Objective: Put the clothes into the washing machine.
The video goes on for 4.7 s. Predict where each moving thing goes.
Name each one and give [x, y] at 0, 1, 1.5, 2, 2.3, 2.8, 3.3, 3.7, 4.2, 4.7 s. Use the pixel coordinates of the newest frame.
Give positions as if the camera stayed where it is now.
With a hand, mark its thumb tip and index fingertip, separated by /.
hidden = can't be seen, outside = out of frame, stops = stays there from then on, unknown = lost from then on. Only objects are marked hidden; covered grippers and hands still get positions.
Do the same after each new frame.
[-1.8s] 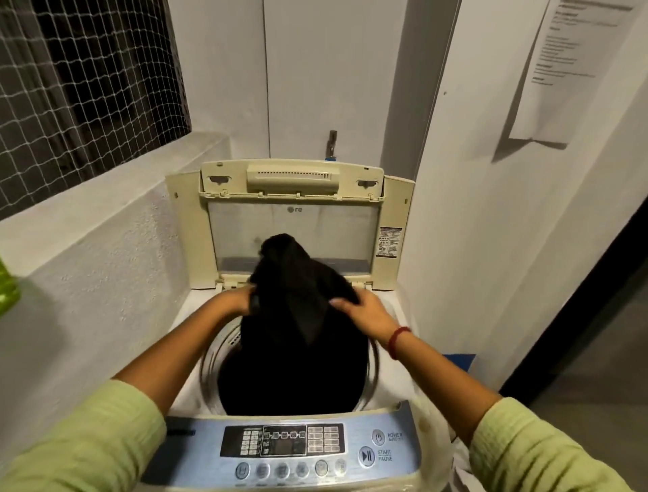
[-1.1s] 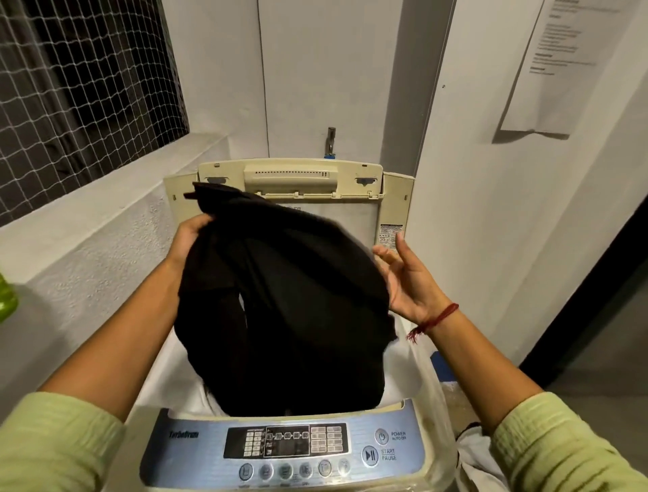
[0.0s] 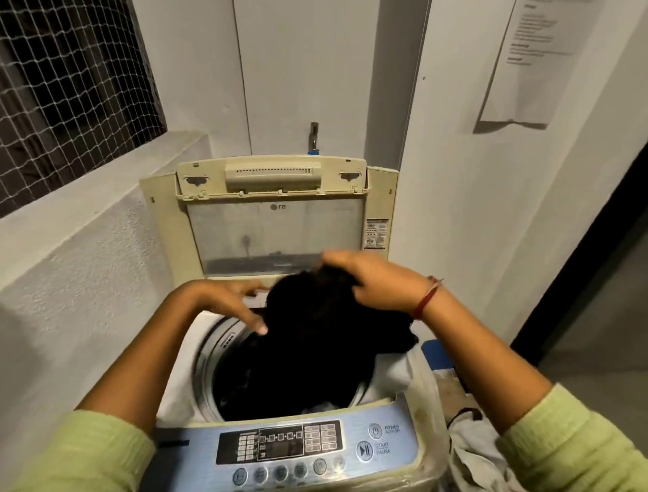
black garment: [319, 335] [299, 368] [287, 276] [287, 369] [304, 365] stops
off-white cloth: hidden [482, 474] [482, 474] [482, 474] [482, 474] [482, 474] [505, 465] [489, 481] [527, 477] [583, 365]
left hand: [268, 336]/[278, 295] [261, 377]/[259, 331] [217, 253]/[224, 228] [261, 394]/[252, 377] [312, 350]/[309, 342] [524, 351]/[521, 348] [505, 463]/[486, 437] [479, 474]/[471, 442] [531, 451]/[525, 454] [599, 331]/[592, 338]
right hand: [341, 283]/[312, 269] [360, 381]/[362, 358] [361, 247]/[369, 200] [336, 359]/[328, 342] [363, 326]/[358, 312] [538, 393]/[532, 389] [549, 480]/[552, 469] [512, 476]/[524, 471] [519, 487]/[541, 467] [556, 424]/[574, 399]

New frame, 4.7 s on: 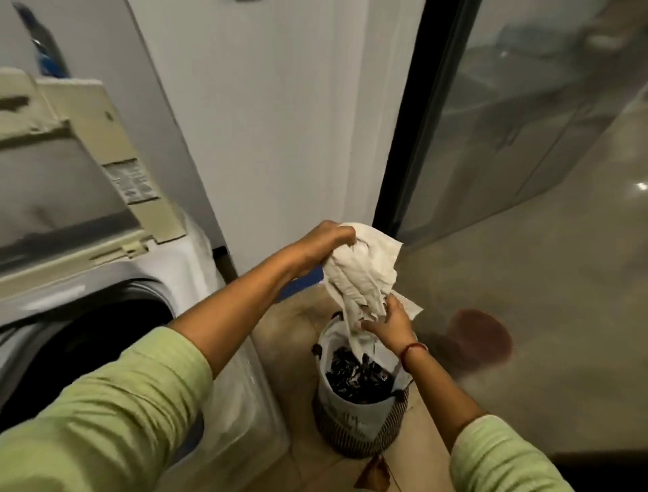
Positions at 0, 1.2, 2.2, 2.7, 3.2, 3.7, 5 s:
off-white cloth: [362, 274] outside [3, 413] [35, 418] hidden hidden hidden
left hand: [357, 244]/[356, 251] outside outside/[7, 437] [113, 323]/[128, 310] [348, 283]/[348, 278] [358, 320]/[352, 305] [352, 393]/[345, 364]
right hand: [359, 326]/[377, 295] outside [121, 394]/[117, 404] [143, 314]/[129, 316] [382, 293]/[376, 285] [409, 316]/[406, 307] [366, 391]/[368, 376]

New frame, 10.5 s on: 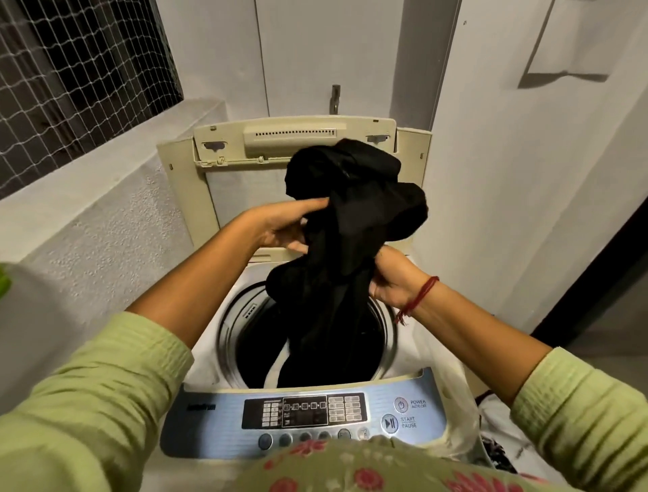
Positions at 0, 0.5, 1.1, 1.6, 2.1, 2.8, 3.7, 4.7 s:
black trousers: [339, 249] [322, 309] [304, 280] [312, 234] [326, 337] [316, 344] [329, 344] [329, 344]
black and white leaf-print garment: [494, 453] [494, 453] [494, 453] [494, 453] [494, 453] [494, 453] [494, 453] [494, 468]
left hand: [330, 202]/[333, 218] [296, 304]/[293, 289] [284, 222]/[302, 217] [283, 173]/[246, 156] [271, 356]/[261, 349] [280, 368]/[281, 362] [404, 275]/[401, 264] [507, 468]/[492, 453]
right hand: [346, 246]/[333, 244] [338, 224]/[331, 231] [276, 337]/[309, 259] [384, 168]/[365, 132] [389, 325]/[378, 304] [344, 371]/[345, 368] [527, 290]/[515, 286] [510, 480]/[527, 479]

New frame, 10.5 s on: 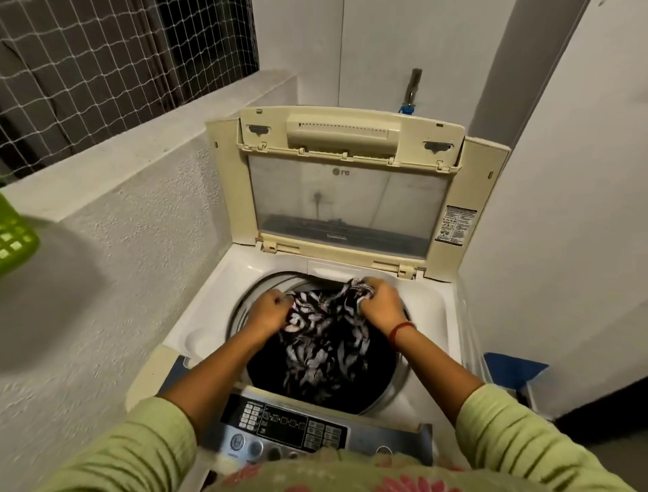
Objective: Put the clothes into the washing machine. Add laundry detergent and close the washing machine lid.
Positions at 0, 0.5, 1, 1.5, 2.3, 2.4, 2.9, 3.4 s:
black and white leaf-print garment: [322, 340] [313, 369] [313, 360] stops
left hand: [291, 296]/[287, 309] [310, 338]/[307, 348] [310, 255]/[323, 272] [328, 258]/[329, 271] [322, 265]/[327, 275] [322, 268]/[327, 277] [316, 271]/[325, 279] [276, 253]/[285, 262]
right hand: [366, 302]/[354, 284] [338, 345]/[330, 335] [341, 279]/[336, 275] [342, 274]/[338, 273] [343, 282]/[338, 284] [342, 286]/[337, 286] [343, 300]/[339, 298] [361, 298]/[357, 287]

